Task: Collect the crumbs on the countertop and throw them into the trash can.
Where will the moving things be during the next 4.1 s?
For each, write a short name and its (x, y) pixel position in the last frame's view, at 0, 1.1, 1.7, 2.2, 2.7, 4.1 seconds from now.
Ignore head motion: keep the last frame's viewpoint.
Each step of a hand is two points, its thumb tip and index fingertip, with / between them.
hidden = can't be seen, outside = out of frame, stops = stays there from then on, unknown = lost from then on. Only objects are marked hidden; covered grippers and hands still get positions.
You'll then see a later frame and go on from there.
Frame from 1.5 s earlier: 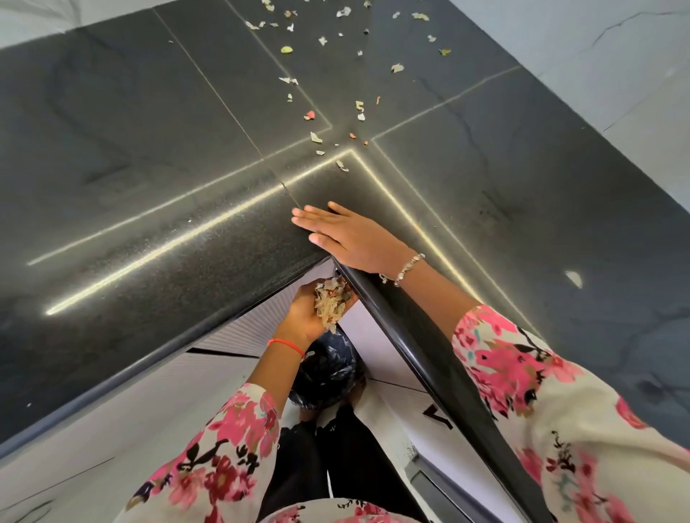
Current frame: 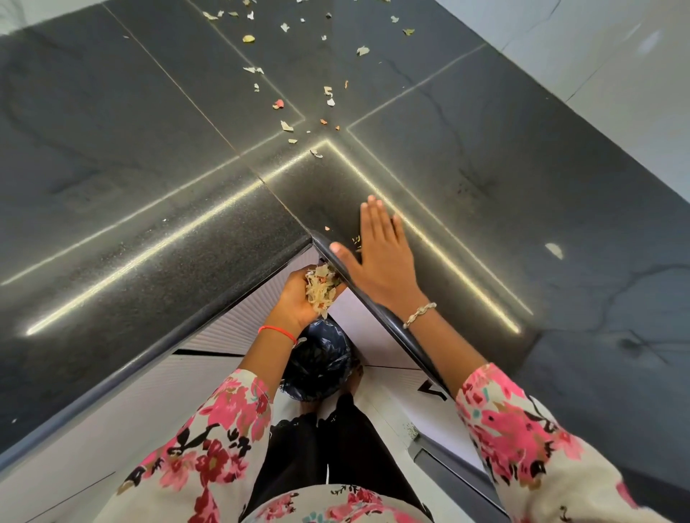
bunch of dry peel crumbs: (320, 288) (309, 286) (300, 352) (308, 358) (311, 363) hidden
left hand: (325, 267)/(347, 261) (319, 268)/(334, 267) (297, 339)/(309, 334) (301, 350)/(308, 349) (306, 347)/(306, 337) (258, 130)/(254, 106)
right hand: (336, 244)/(368, 203) (294, 296)/(316, 254) (346, 343)/(337, 336) (334, 355)/(328, 356) (324, 350)/(325, 354) (318, 120)/(333, 97)

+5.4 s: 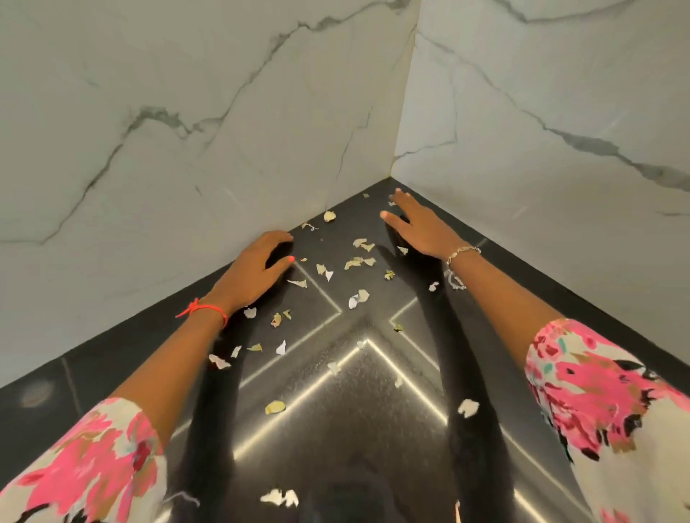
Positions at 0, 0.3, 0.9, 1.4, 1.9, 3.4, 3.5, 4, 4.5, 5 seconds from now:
bunch of dry peel crumbs with pink and yellow bits: (345, 297) (344, 293) (343, 291) (344, 295) (348, 299) (361, 306) (360, 308) (349, 323) (347, 331) (347, 360)
left hand: (292, 257)/(294, 237) (284, 256)/(291, 231) (286, 258)/(291, 231) (282, 255)/(290, 230) (283, 254)/(291, 232) (206, 358)/(197, 322) (199, 360)/(190, 325) (182, 358)/(187, 320) (177, 358)/(172, 317) (176, 357)/(172, 316)
right hand: (383, 214)/(390, 193) (370, 197)/(370, 194) (334, 233)/(329, 220) (313, 240)/(315, 248) (343, 277)/(326, 264) (379, 421)/(386, 353) (375, 385)/(378, 327) (353, 316)/(360, 273) (301, 267)/(314, 237) (253, 329)/(244, 291)

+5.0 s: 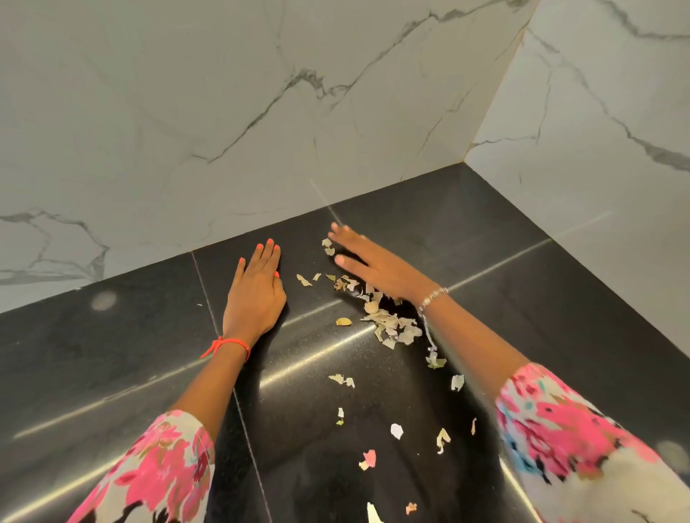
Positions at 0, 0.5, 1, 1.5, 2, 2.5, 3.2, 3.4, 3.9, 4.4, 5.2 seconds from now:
bunch of dry peel crumbs with pink and yellow bits: (386, 318) (394, 366) (382, 351) (403, 403) (400, 440) (394, 468) (398, 485) (397, 477) (364, 459) (366, 476) (369, 496)
left hand: (272, 270)/(272, 239) (273, 271)/(273, 241) (272, 270)/(273, 241) (275, 278)/(274, 250) (299, 379)/(297, 339) (298, 383)/(301, 342) (297, 383)/(302, 343) (297, 382)/(301, 342) (302, 384)/(305, 343) (287, 390)/(299, 341) (285, 379)/(298, 338)
right hand: (337, 259)/(331, 231) (341, 339)/(315, 328) (328, 255)/(337, 224) (338, 350)/(315, 351) (372, 394)/(356, 354) (407, 474)/(417, 401) outside/(458, 463) outside/(469, 493) (360, 389)/(377, 339) (344, 414)/(322, 397) (402, 439)/(403, 391)

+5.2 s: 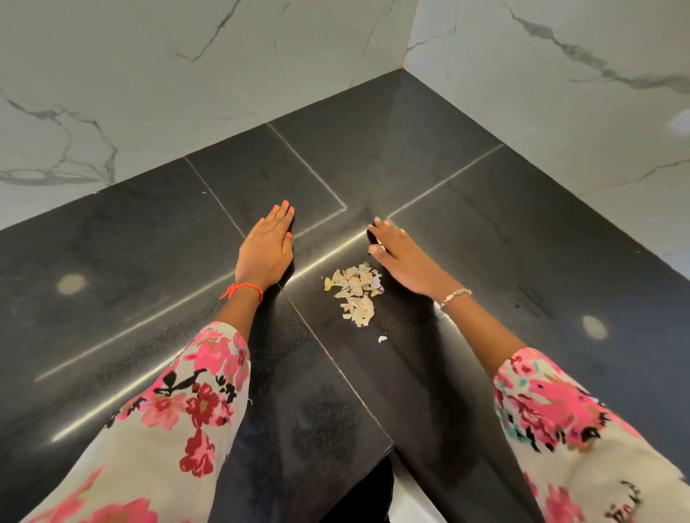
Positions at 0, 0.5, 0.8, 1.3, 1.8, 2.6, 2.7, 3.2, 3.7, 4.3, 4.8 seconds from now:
bunch of dry peel crumbs with pink and yellow bits: (356, 292) (350, 320) (344, 324) (346, 349) (354, 340) (331, 362) (327, 360) (303, 369) (305, 377) (297, 378) (279, 384)
left hand: (285, 230)/(289, 202) (296, 262)/(293, 235) (299, 278)/(300, 254) (299, 283)/(300, 255) (287, 307)/(304, 296) (314, 330)/(325, 326) (307, 333)/(314, 334) (293, 344)/(294, 352) (308, 342)/(318, 342) (285, 350)/(283, 353) (267, 358)/(264, 363)
right hand: (372, 246)/(370, 225) (362, 328)/(375, 290) (330, 289)/(331, 260) (348, 351)/(345, 313) (381, 342)/(369, 328) (381, 330)/(351, 310) (383, 329)/(360, 308) (364, 348)/(339, 333) (317, 370)/(293, 366) (317, 416)/(306, 367) (347, 405)/(333, 405)

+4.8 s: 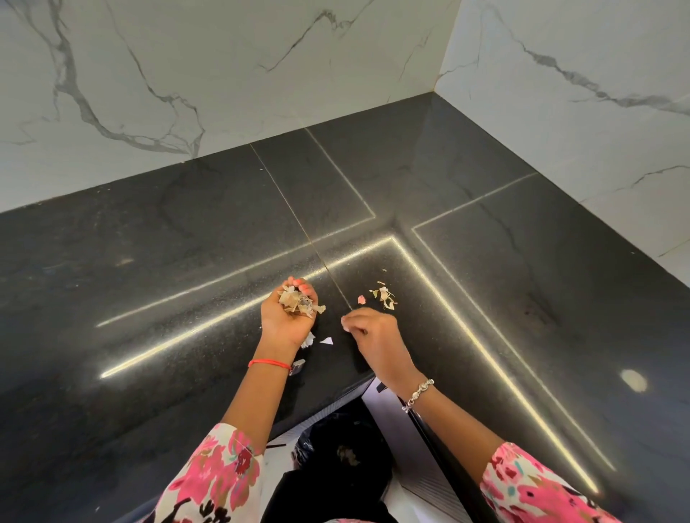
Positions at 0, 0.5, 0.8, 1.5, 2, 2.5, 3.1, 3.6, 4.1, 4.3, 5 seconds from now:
bunch of dry peel crumbs with pink and yellow bits: (301, 302) (299, 304) (275, 307) (316, 323) (329, 337) (370, 435) (373, 397) (370, 398) (368, 398) (369, 398) (370, 414)
left hand: (294, 284)/(292, 280) (294, 284)/(293, 280) (269, 287)/(266, 288) (313, 296)/(315, 292) (329, 311)/(330, 313) (384, 402)/(383, 408) (361, 373)/(383, 367) (358, 367)/(384, 363) (361, 371)/(386, 365) (361, 369)/(385, 363) (371, 386)/(392, 379)
right hand: (352, 328)/(341, 326) (332, 286)/(322, 272) (332, 353)/(293, 337) (324, 315)/(300, 307) (370, 293)/(372, 270) (351, 330)/(332, 313) (371, 374)/(356, 337) (363, 352)/(346, 319) (321, 255)/(320, 229) (339, 321)/(324, 286) (394, 385)/(376, 370)

